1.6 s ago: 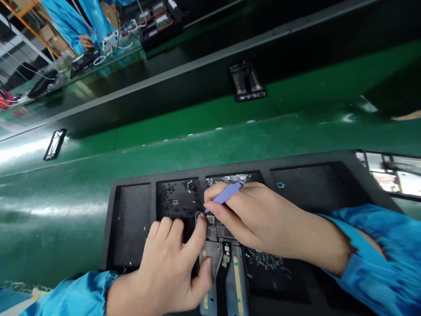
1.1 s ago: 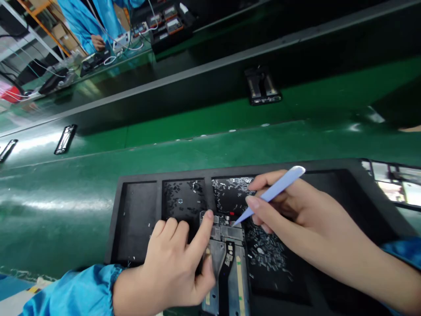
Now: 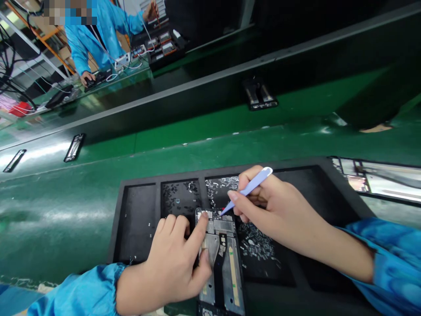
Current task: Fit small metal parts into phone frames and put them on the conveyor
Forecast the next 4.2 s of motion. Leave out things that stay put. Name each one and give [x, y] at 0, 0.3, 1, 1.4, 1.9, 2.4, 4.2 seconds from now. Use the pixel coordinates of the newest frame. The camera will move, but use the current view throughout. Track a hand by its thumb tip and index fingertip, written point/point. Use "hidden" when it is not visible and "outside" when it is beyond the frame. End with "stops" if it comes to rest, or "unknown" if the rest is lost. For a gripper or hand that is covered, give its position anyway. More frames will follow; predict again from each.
purple tweezers: [247, 190] [252, 188] [285, 166] outside outside [263, 266] [286, 207]
phone frame with black ribbon cable: [220, 263] [221, 264] [229, 282] [235, 271] [172, 104] [169, 118] [171, 135]
phone frame with copper patch: [382, 180] [382, 180] [382, 180] [347, 172] [329, 220] [223, 266] [241, 274]
left hand: [203, 248]/[206, 215] [203, 248]/[206, 216] [208, 254]/[206, 218] [214, 256]/[205, 215] [181, 115]/[172, 109] [188, 134]/[181, 128] outside/[257, 292]
right hand: [228, 192]/[240, 192] [233, 189]/[245, 190] [271, 165]/[272, 163] outside [393, 276]/outside [226, 301]/[243, 257] [258, 209]/[247, 205]

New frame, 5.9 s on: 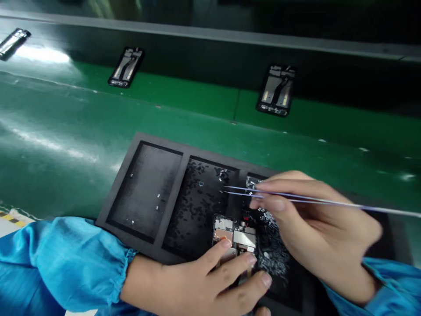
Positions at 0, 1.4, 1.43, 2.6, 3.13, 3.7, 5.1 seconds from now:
purple tweezers: [319, 200] [269, 200] [268, 201] [290, 207] [379, 213] [364, 174] [410, 283]
phone frame with copper patch: [235, 262] [233, 260] [233, 260] [230, 269] [230, 269] [230, 269] [257, 250]
left hand: outside/[268, 311] [240, 313]/[265, 306] [241, 313]/[265, 306] [217, 209]/[219, 211] [217, 219]/[217, 224] [224, 221]/[216, 221] [235, 258]/[271, 208]
right hand: [262, 194]/[258, 192] [240, 195]/[236, 201] [240, 195]/[236, 201] [262, 210]/[251, 216] [306, 206]/[288, 217] [357, 162]/[308, 191] [363, 269]/[360, 260]

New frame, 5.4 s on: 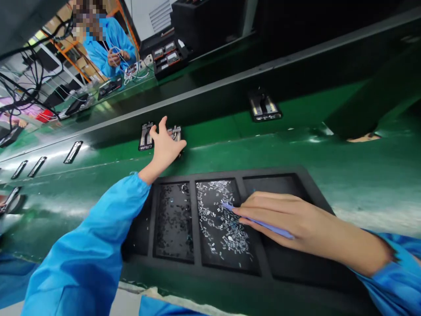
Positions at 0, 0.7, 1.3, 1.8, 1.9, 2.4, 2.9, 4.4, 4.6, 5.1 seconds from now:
purple tweezers: [258, 221] [253, 232] [272, 182] [191, 189] [193, 187] [194, 192] [201, 190] [213, 181] [213, 182] [218, 173]
phone frame with copper patch: [172, 138] [198, 132] stops
phone frame with silver plates: [147, 135] [151, 132] [194, 255] [194, 245] stops
left hand: [179, 145]/[166, 118] [157, 136]/[149, 133] [207, 275]/[188, 241] [203, 270]/[206, 246] [201, 269]/[205, 247] [203, 269]/[206, 249] [204, 271]/[208, 249] [205, 266]/[207, 251] [205, 265]/[206, 251] [205, 269]/[206, 250]
right hand: [246, 219]/[234, 217] [249, 222]/[229, 222] [262, 183]/[255, 195] [182, 192]/[186, 199] [185, 191]/[187, 198] [180, 197]/[182, 201] [190, 193]/[188, 198] [204, 182]/[201, 178] [204, 181]/[202, 179] [205, 175]/[204, 169]

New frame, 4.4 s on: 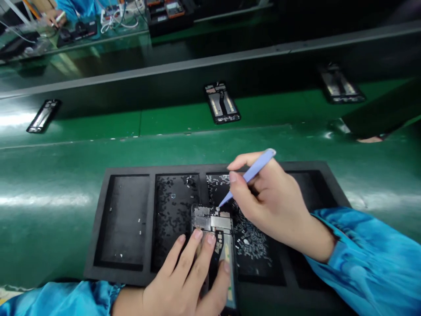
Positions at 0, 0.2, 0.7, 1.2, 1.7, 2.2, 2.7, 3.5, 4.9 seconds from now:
purple tweezers: [247, 176] [249, 178] [262, 166] [208, 180] [204, 187] [229, 181] [235, 182] [246, 221] [215, 198]
left hand: [218, 279]/[223, 262] [217, 278]/[222, 262] [220, 283]/[223, 262] [219, 287]/[229, 272] [212, 286]/[223, 267] [216, 289]/[225, 269] [219, 282]/[228, 271] [224, 292]/[225, 273] [217, 287]/[229, 272]
right hand: [229, 176]/[229, 171] [232, 177]/[231, 173] [238, 168]/[235, 159] [191, 189]/[192, 192] [188, 194]/[191, 198] [210, 190]/[208, 194] [214, 190]/[214, 194] [213, 216]/[206, 218] [197, 201]/[195, 198]

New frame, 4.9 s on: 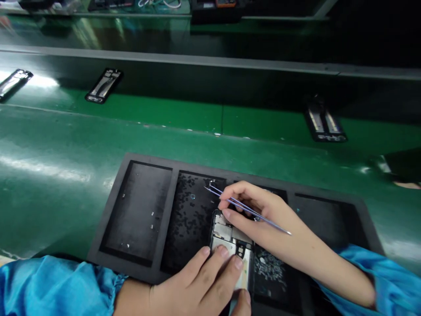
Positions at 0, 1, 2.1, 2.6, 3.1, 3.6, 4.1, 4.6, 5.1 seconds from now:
purple tweezers: [249, 209] [402, 168] [336, 219] [332, 224] [308, 201] [281, 176] [279, 185] [265, 184] [264, 187]
phone frame with silver plates: [232, 262] outside [241, 91] stops
phone frame with silver plates: [104, 85] [104, 85] [132, 71] [138, 92] [242, 265] [243, 264] [238, 251] stops
left hand: [228, 299]/[245, 288] outside/[253, 291] [137, 87]/[121, 74] [135, 115]/[106, 104] [225, 266]/[204, 244] outside/[265, 276] outside/[267, 257] outside/[270, 259] [234, 295]/[272, 268]
right hand: [225, 208]/[222, 204] [386, 170]/[323, 168] [311, 212]/[306, 213] [311, 219]/[304, 221] unknown

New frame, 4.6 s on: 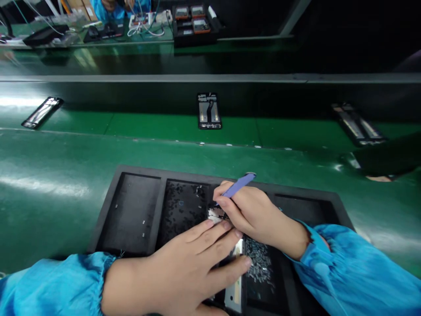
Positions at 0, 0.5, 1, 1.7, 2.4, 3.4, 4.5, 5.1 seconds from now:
purple tweezers: [236, 188] [235, 191] [229, 190] [214, 193] [203, 209] [240, 187] [243, 197] [246, 196]
phone frame with silver plates: [225, 259] [209, 264] [182, 255] [165, 257] [158, 258] [225, 278] [231, 270] [226, 265]
left hand: outside/[249, 260] [221, 301]/[251, 268] [227, 296]/[249, 271] [223, 298]/[248, 283] [225, 297]/[245, 285] [212, 258]/[212, 224] [214, 253]/[206, 214] [213, 253]/[206, 214]
right hand: [220, 196]/[215, 202] [216, 190]/[210, 188] [214, 192]/[206, 189] [202, 195]/[193, 193] [195, 211]/[181, 206] [222, 189]/[232, 207] [222, 199]/[219, 208] [225, 195]/[221, 204]

